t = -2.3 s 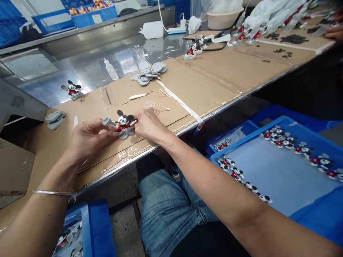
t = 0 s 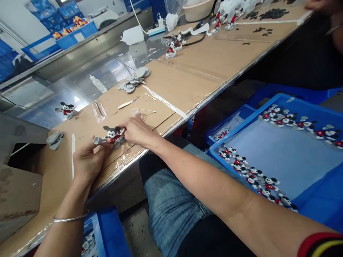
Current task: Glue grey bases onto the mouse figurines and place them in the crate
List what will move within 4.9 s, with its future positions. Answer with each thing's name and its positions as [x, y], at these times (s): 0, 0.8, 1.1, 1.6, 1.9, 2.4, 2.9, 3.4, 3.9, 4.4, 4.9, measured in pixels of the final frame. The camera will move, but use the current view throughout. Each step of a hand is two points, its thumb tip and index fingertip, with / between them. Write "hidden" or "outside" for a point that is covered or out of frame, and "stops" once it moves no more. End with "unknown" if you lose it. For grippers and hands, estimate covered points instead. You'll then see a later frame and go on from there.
right hand: [129, 133]/[123, 136] [124, 132]/[124, 138] [123, 133]/[123, 138] [123, 133]/[122, 139] [125, 133]/[123, 140] [123, 133]/[122, 139] [126, 132]/[121, 135] [124, 134]/[121, 139] [124, 135]/[120, 138] [124, 136]/[120, 132] [123, 135]/[116, 138]

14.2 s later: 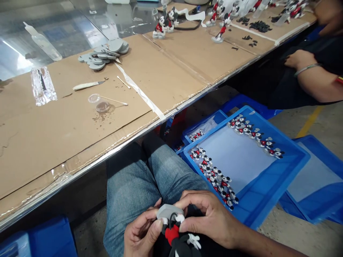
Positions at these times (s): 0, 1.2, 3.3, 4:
mouse figurine with grey base: [173, 231] [178, 188] [183, 222] [211, 150]
left hand: [162, 218]/[163, 212] [169, 182]/[173, 191] unknown
right hand: [177, 227]/[173, 215] [182, 190]/[184, 189] [187, 219]/[185, 209] [214, 154]/[211, 154]

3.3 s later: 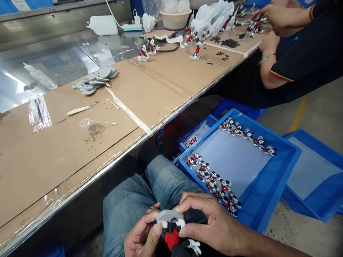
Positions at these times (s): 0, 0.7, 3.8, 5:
mouse figurine with grey base: [173, 236] [199, 158] [240, 138] [245, 151]
right hand: [178, 232]/[175, 222] [201, 162]/[199, 162] [243, 139]/[241, 142] [252, 150]/[255, 142]

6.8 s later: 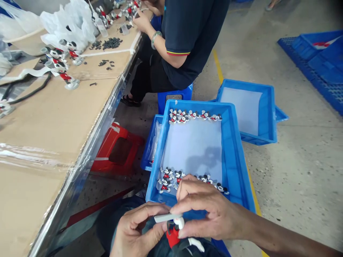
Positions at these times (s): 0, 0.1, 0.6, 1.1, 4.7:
mouse figurine with grey base: [173, 234] [173, 234] [177, 230] [168, 216] [145, 242]
left hand: [171, 221]/[170, 214] [171, 220]/[171, 215] [165, 227]/[164, 206] [160, 212]/[163, 205] [127, 249]/[143, 231]
right hand: [178, 235]/[172, 214] [178, 237]/[172, 216] [180, 228]/[175, 212] [170, 202]/[172, 203] [147, 237]/[150, 233]

